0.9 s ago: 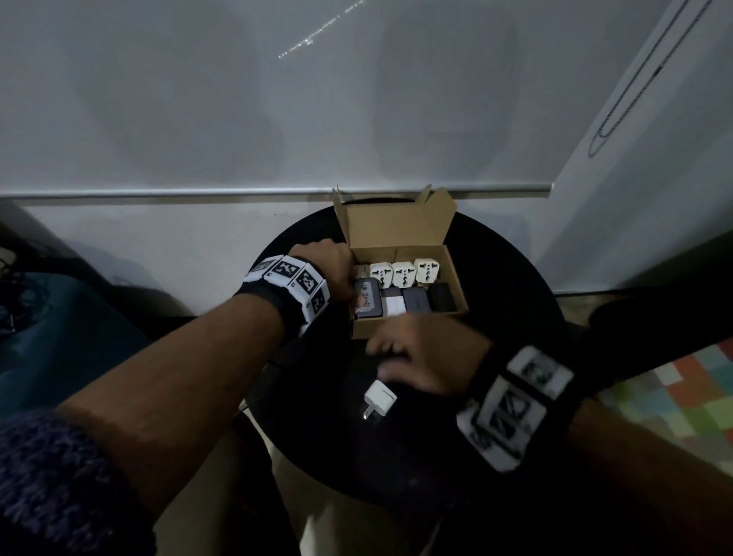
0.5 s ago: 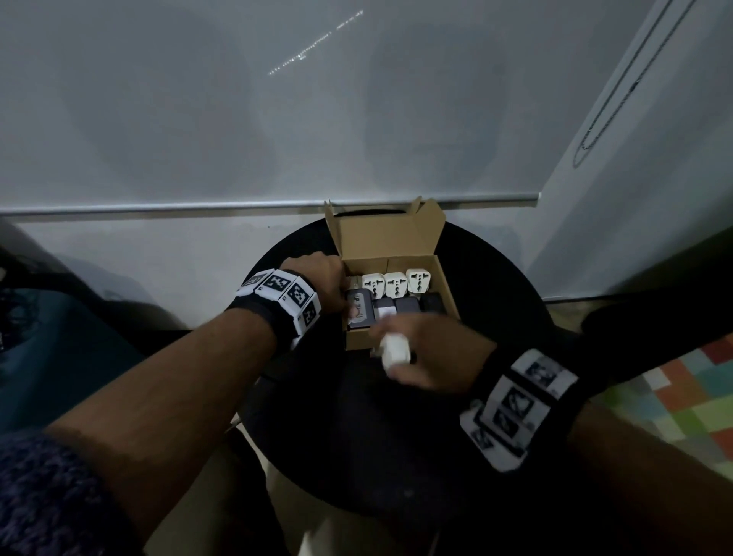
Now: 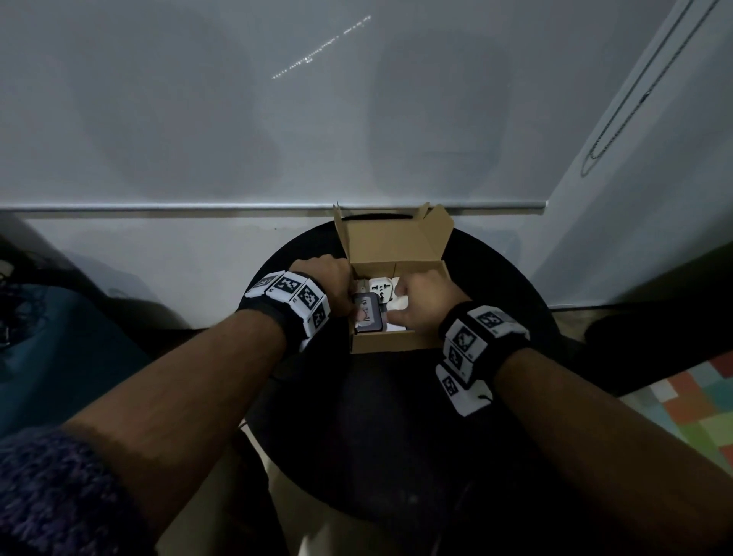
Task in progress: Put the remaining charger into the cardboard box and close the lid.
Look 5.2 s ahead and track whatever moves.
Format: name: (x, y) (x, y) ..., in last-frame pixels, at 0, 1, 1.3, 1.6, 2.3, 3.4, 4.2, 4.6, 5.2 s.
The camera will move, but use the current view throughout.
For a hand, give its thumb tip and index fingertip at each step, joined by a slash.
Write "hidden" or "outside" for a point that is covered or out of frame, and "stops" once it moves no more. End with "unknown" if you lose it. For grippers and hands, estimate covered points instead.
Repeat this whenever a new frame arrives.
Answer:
cardboard box with hinged lid: (399, 293) (399, 293) (399, 293) (399, 293) (399, 289) (411, 284) (414, 289) (407, 318) (408, 321)
left hand: (358, 305)/(341, 290) (366, 316)/(346, 292) (365, 313)/(350, 287) (363, 303)/(351, 291) (361, 206)/(329, 204) (360, 272)/(369, 262) (362, 280)/(373, 278) (338, 361)/(364, 280) (378, 346)/(365, 304)
right hand: (386, 315)/(399, 297) (399, 313)/(392, 294) (401, 313)/(388, 266) (393, 318)/(388, 276) (442, 219)/(442, 220) (461, 232)/(462, 245) (468, 240)/(457, 259) (470, 343)/(449, 305) (456, 338)/(458, 306)

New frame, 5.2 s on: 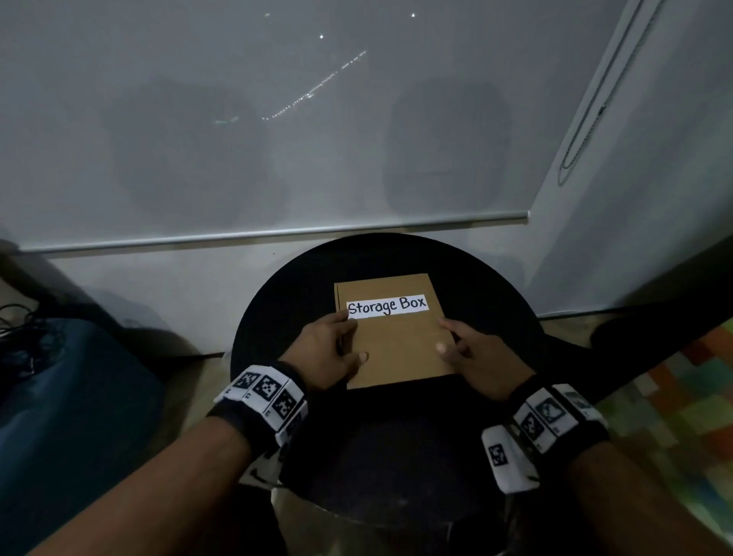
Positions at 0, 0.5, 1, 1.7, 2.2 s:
left hand: (364, 355)/(353, 317) (356, 375)/(353, 331) (359, 365)/(351, 330) (362, 350)/(353, 328) (360, 306)/(356, 300)
right hand: (436, 343)/(439, 313) (443, 363)/(437, 321) (436, 351)/(433, 310) (437, 348)/(432, 314) (412, 314)/(416, 297)

